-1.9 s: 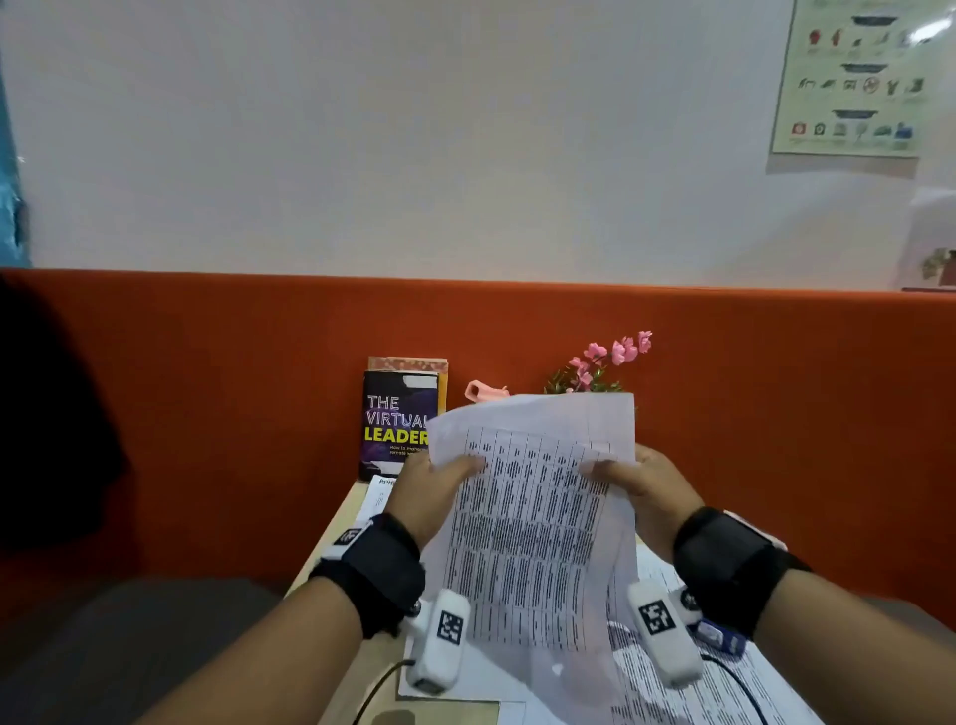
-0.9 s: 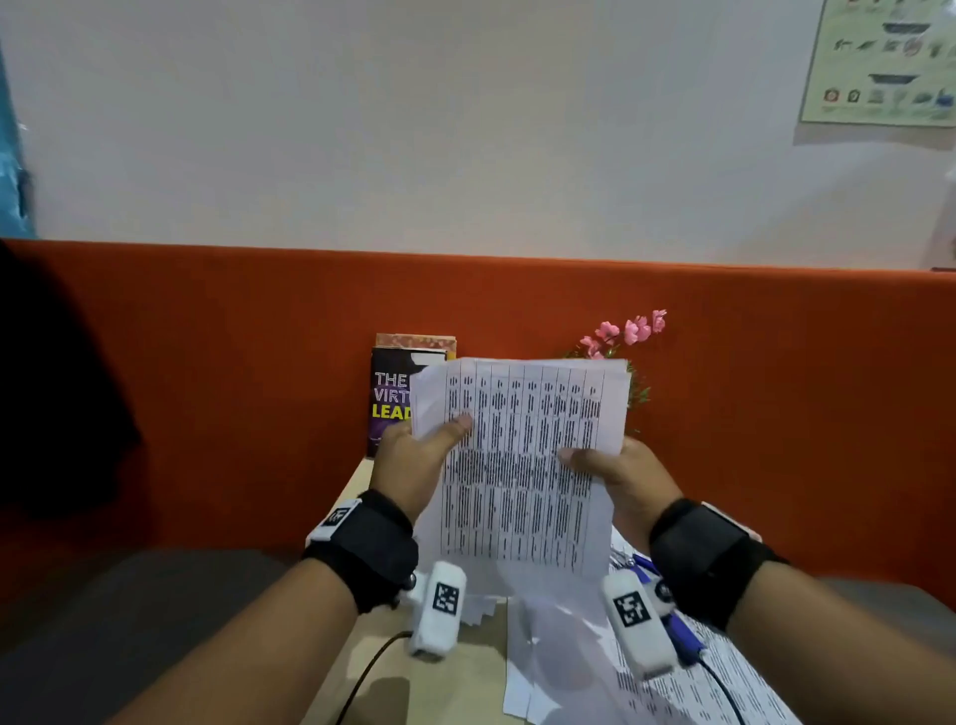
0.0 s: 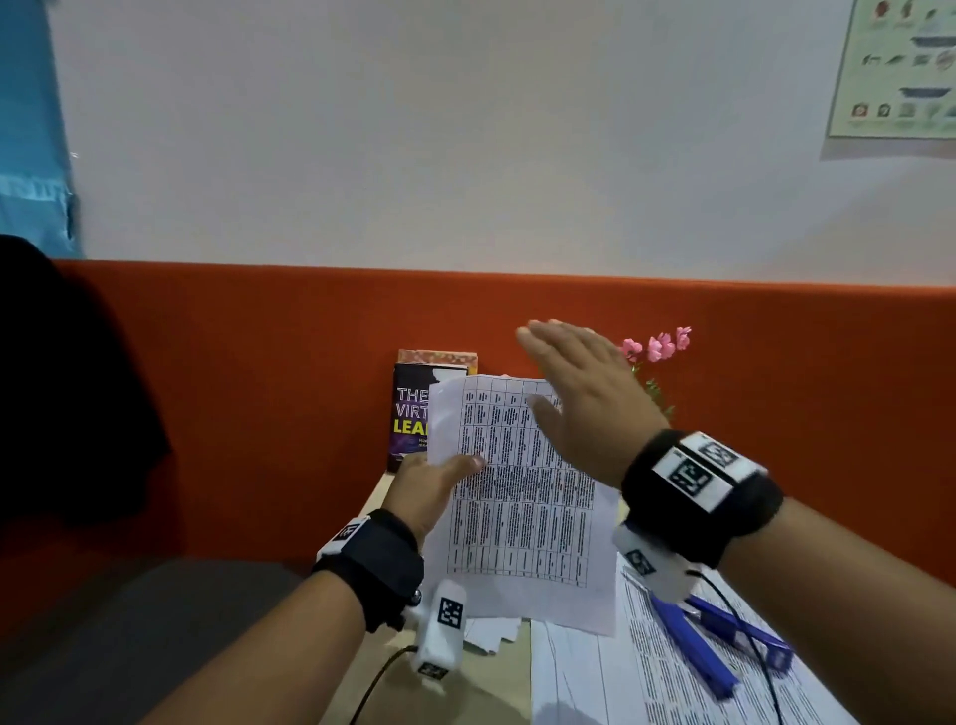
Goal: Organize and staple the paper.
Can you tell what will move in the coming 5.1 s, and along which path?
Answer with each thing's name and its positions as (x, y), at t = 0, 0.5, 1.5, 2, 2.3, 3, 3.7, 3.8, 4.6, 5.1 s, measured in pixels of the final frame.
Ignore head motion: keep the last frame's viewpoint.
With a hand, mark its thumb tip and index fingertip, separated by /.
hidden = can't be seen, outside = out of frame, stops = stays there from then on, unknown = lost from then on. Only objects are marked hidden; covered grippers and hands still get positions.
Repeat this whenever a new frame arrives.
set of sheets with printed table: (521, 501) (524, 503) (495, 482) (501, 497) (527, 498) (581, 533) (489, 514) (464, 525) (444, 528) (444, 528)
blue stapler: (705, 634) (705, 634) (705, 634) (695, 615) (695, 408) (564, 326) (612, 416) (638, 471) (665, 600) (683, 586)
set of printed sheets marked IT: (665, 673) (665, 673) (665, 673) (665, 673) (665, 673) (665, 673) (665, 673) (665, 673) (665, 673) (680, 603)
left hand: (479, 450)/(460, 451) (494, 459)/(459, 474) (448, 456)/(452, 466) (446, 470)/(445, 488) (468, 474)/(465, 491) (521, 470)/(527, 497) (435, 483)/(435, 476) (416, 496)/(421, 485) (566, 533)/(552, 510) (614, 568)/(598, 558)
right hand: (534, 395)/(525, 326) (488, 393)/(448, 347) (638, 443)/(656, 458) (677, 625)/(692, 614) (701, 381)/(691, 401) (563, 289)/(560, 319) (618, 346)/(615, 377) (625, 410)/(636, 443) (630, 573)/(653, 584) (633, 559)/(649, 574)

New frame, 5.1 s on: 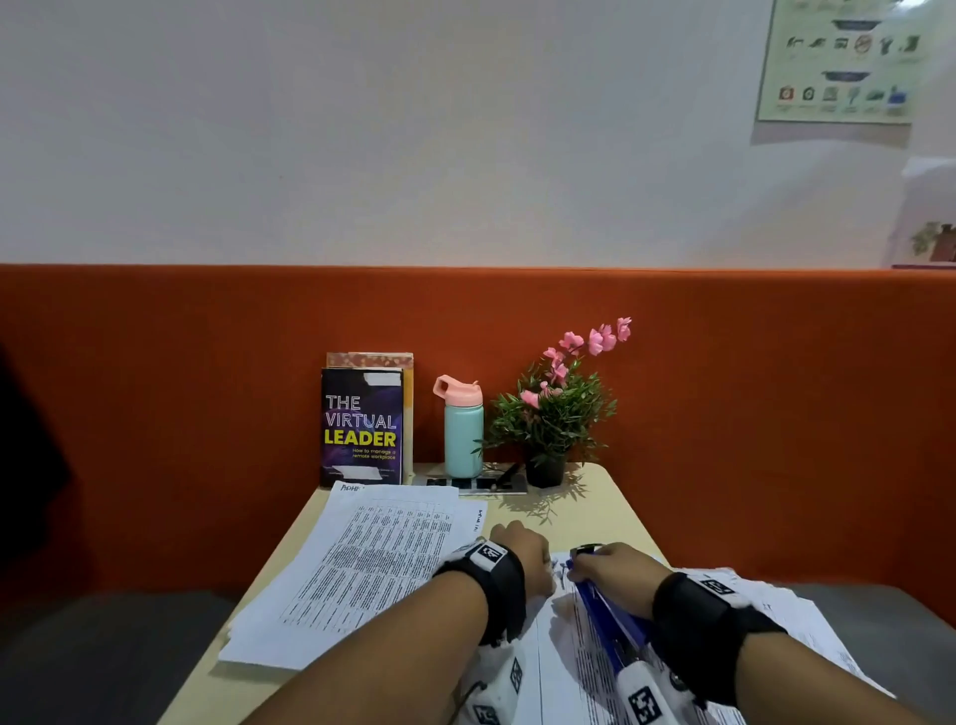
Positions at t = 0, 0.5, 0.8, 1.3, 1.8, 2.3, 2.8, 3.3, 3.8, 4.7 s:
blue stapler: (603, 616) (626, 602) (617, 632) (595, 635) (596, 644) (591, 654) (598, 645) (597, 683) (582, 679) (514, 590)
set of printed sheets marked IT: (583, 658) (565, 696) outside outside outside outside outside outside outside (450, 697)
left hand: (553, 579)/(538, 568) (512, 567)/(514, 553) (468, 575)/(476, 567) (559, 587)/(543, 563) (509, 551)/(493, 543) (530, 585)/(497, 550) (491, 557)/(487, 560) (495, 564)/(465, 549) (492, 576)/(468, 584) (488, 572)/(477, 579)
right hand: (569, 571)/(584, 586) (590, 545)/(611, 564) (578, 597)/(589, 569) (543, 597)/(540, 565) (552, 597)/(539, 555) (554, 581)/(525, 556) (562, 571)/(533, 545) (547, 613)/(515, 593) (533, 608)/(503, 591) (538, 615)/(487, 574)

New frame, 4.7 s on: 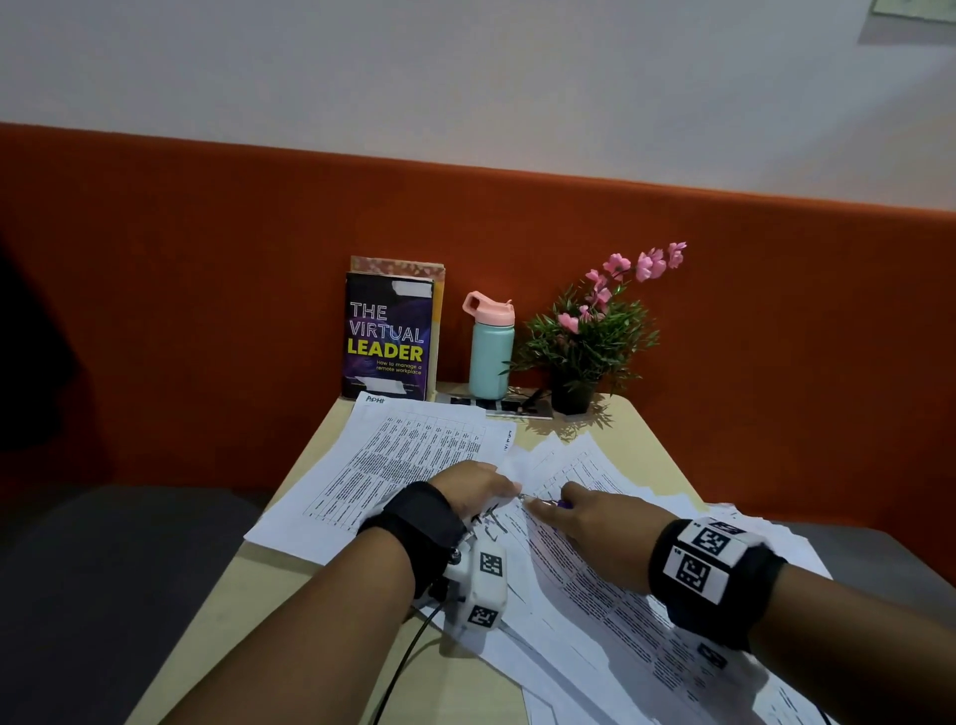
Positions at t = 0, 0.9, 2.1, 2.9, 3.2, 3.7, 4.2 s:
right hand: (577, 531)/(525, 489) (570, 526)/(513, 477) (569, 528)/(518, 493) (587, 533)/(537, 495) (575, 531)/(530, 496) (576, 523)/(521, 482) (544, 517)/(509, 484)

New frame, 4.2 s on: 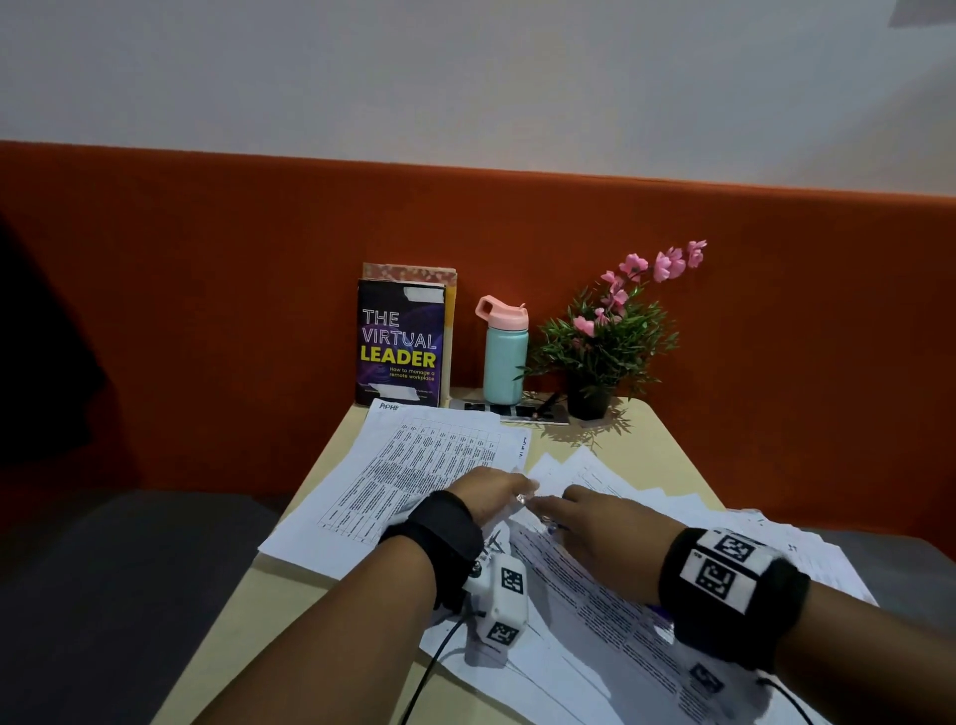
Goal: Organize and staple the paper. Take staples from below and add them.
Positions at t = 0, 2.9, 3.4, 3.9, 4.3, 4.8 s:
blue stapler: hidden hidden hidden hidden (576, 537) (608, 526)
set of printed sheets marked IT: (612, 616) hidden hidden (589, 621) (625, 653) (629, 635)

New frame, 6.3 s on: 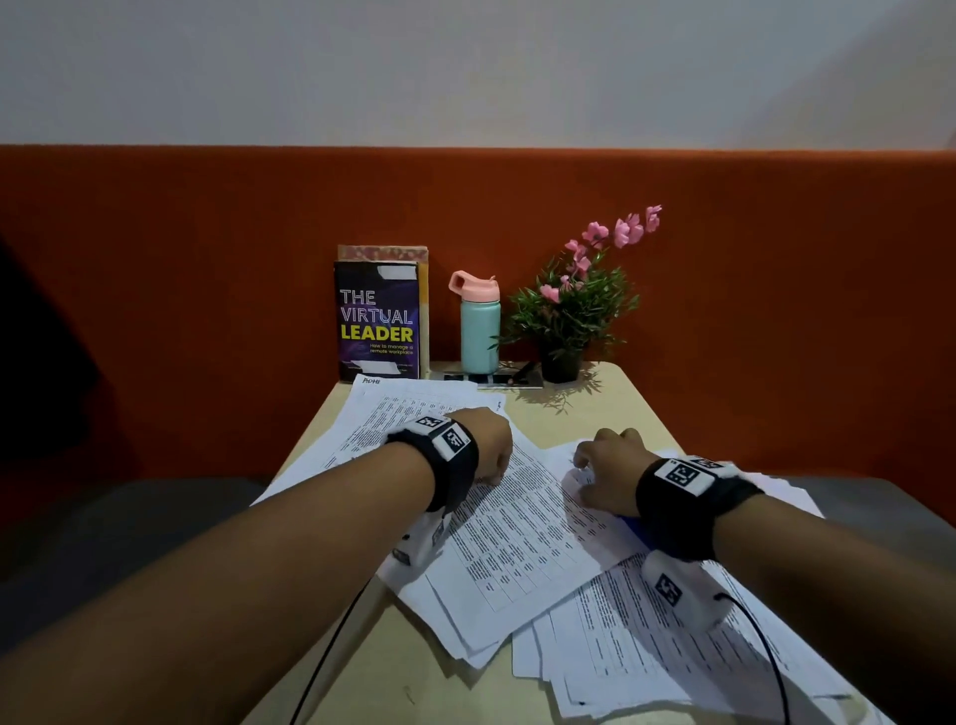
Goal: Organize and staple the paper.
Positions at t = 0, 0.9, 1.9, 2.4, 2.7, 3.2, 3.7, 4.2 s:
blue stapler: (639, 529) hidden hidden hidden hidden hidden hidden (669, 517)
set of printed sheets marked IT: (508, 531) (481, 497) (481, 497) (481, 497) (481, 497) (483, 507) (503, 517) (508, 467)

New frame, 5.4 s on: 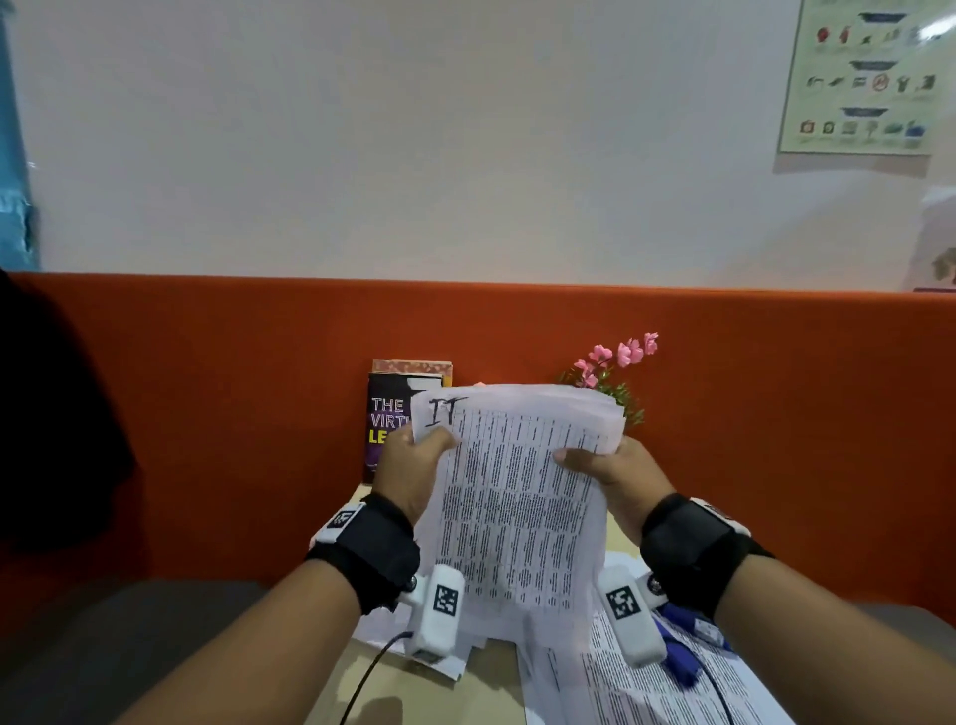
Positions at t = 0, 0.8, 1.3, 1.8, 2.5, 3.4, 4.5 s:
blue stapler: (684, 637) (684, 637) (684, 637) (684, 637) (684, 637) (684, 637) (653, 619)
set of printed sheets marked IT: (515, 516) (511, 512) (509, 518) (503, 526) (506, 535) (508, 520) (469, 514)
left hand: (456, 428)/(450, 442) (459, 448)/(459, 441) (451, 449)/(455, 448) (448, 452)/(451, 458) (450, 455)/(432, 488) (433, 417)/(438, 432) (390, 446)/(387, 470)
right hand: (552, 458)/(550, 428) (553, 463)/(544, 435) (553, 424)/(539, 379) (551, 414)/(537, 370) (431, 401)/(448, 417) (459, 401)/(483, 413) (651, 657)/(661, 606)

